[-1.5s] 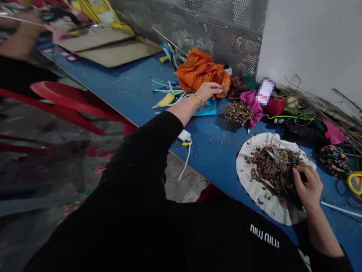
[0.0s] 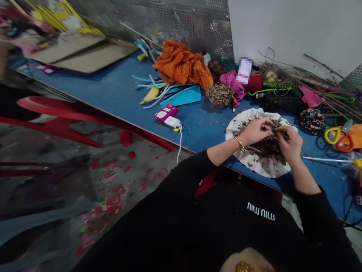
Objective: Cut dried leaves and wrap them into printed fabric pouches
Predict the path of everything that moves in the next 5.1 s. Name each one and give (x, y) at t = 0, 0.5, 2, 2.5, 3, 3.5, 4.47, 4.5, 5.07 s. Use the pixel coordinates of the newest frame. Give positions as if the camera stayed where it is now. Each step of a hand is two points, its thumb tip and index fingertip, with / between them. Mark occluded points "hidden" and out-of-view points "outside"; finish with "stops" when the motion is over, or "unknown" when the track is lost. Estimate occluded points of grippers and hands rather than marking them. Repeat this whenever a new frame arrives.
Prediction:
ball covered in dried leaf bits: (220, 95) (220, 95) (223, 98) (226, 98) (224, 94) (202, 92) (197, 91) stops
rolled dried leaf: (279, 129) (280, 127) (273, 131) stops
left hand: (271, 133)/(274, 131) (257, 119)/(263, 114) (225, 91)/(229, 93) (224, 98)/(230, 83) (222, 107)/(226, 88) (203, 104)/(204, 84) (236, 98)/(234, 90) (235, 98)/(234, 92) (221, 100)/(225, 96)
right hand: (278, 133)/(274, 132) (280, 131)/(277, 129) (274, 134)/(271, 134) stops

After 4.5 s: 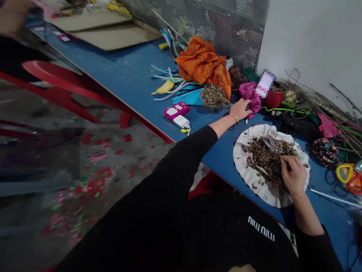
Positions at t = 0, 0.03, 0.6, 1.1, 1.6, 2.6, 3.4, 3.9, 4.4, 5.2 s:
dark metal scissors: (275, 150) (275, 150) (275, 150) (275, 150) (275, 150) (275, 150) (275, 150) (275, 150) (280, 152) (289, 156)
handful of dried leaf bits: hidden hidden hidden hidden (235, 124) (235, 124) (239, 125) (240, 118) (246, 124) (260, 136)
left hand: (250, 111)/(250, 103) (249, 111)/(250, 104) (235, 110)/(239, 107) (241, 116)/(241, 114) (236, 110)/(232, 102) (231, 120)/(226, 115) (242, 129)/(239, 117) (243, 118)/(243, 120) (281, 162)/(277, 154) (270, 119)/(266, 133)
right hand: (283, 160)/(279, 158) (283, 160)/(279, 158) (282, 160)/(279, 158) (282, 160)/(279, 158) (281, 160)/(278, 158) (282, 159)/(279, 157) (286, 159)/(282, 156) (292, 165)/(293, 160) (280, 167)/(285, 155) (286, 165)/(283, 150)

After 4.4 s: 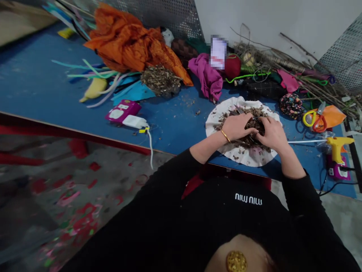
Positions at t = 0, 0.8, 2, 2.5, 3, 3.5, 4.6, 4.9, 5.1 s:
dark metal scissors: (254, 119) (261, 119) (262, 124) (266, 121) (263, 124) (259, 128) stops
handful of dried leaf bits: (209, 99) (223, 106) (240, 122) (244, 120) (244, 114) (242, 115) (242, 118) (243, 114) (243, 117)
left hand: (255, 127)/(250, 120) (226, 84)/(228, 101) (248, 110)/(240, 121) (250, 111)/(248, 118) (250, 119)/(245, 112) (250, 122)/(243, 114) (249, 121)/(250, 121) (248, 118)/(248, 115) (250, 121)/(248, 118)
right hand: (256, 132)/(258, 120) (259, 127)/(254, 116) (257, 133)/(261, 120) (260, 131)/(264, 119) (258, 136)/(263, 121) (261, 137)/(259, 126) (264, 137)/(259, 128) (261, 135)/(262, 123) (259, 136)/(261, 125)

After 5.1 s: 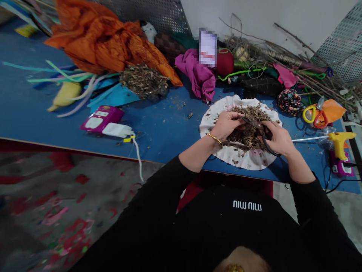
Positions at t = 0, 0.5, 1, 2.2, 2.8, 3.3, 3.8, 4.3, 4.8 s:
left hand: (248, 121)/(246, 119) (246, 121)/(244, 121) (246, 122)/(246, 121) (242, 119)/(242, 115) (248, 120)/(243, 120) (246, 118)/(244, 116) (245, 121)/(245, 119) (242, 116)/(239, 113) (247, 117)/(243, 117)

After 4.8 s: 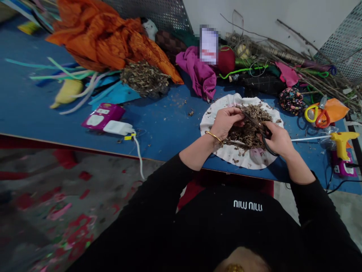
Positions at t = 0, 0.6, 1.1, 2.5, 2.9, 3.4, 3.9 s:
dark metal scissors: (259, 125) (259, 125) (268, 122) (261, 125) (258, 128) (260, 127) (261, 126)
handful of dried leaf bits: (240, 114) (240, 114) (241, 122) (242, 117) stops
left hand: (248, 116)/(244, 115) (246, 118)/(243, 115) (247, 125)/(248, 125) (246, 120)/(247, 121) stops
right hand: (258, 135)/(259, 125) (261, 135)/(260, 130) (265, 128)/(271, 116) (258, 135)/(262, 124) (255, 138)/(259, 126) (256, 136)/(260, 128) (260, 136)/(261, 127)

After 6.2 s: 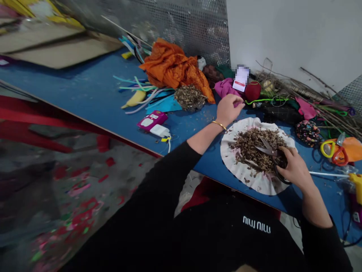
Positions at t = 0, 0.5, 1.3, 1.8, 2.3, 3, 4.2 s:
smartphone with lit screen: (241, 79) (241, 77) (242, 77) (218, 53) (215, 62) (215, 66) (215, 66)
magenta cloth: (225, 89) (225, 89) (225, 89) (225, 89) (225, 89) (228, 105) (233, 108)
left hand: (242, 105)/(243, 104) (246, 83)/(235, 70) (245, 84)/(236, 60) (224, 59)/(207, 40) (222, 70)/(210, 50) (239, 97)/(235, 94) (244, 78)/(237, 77)

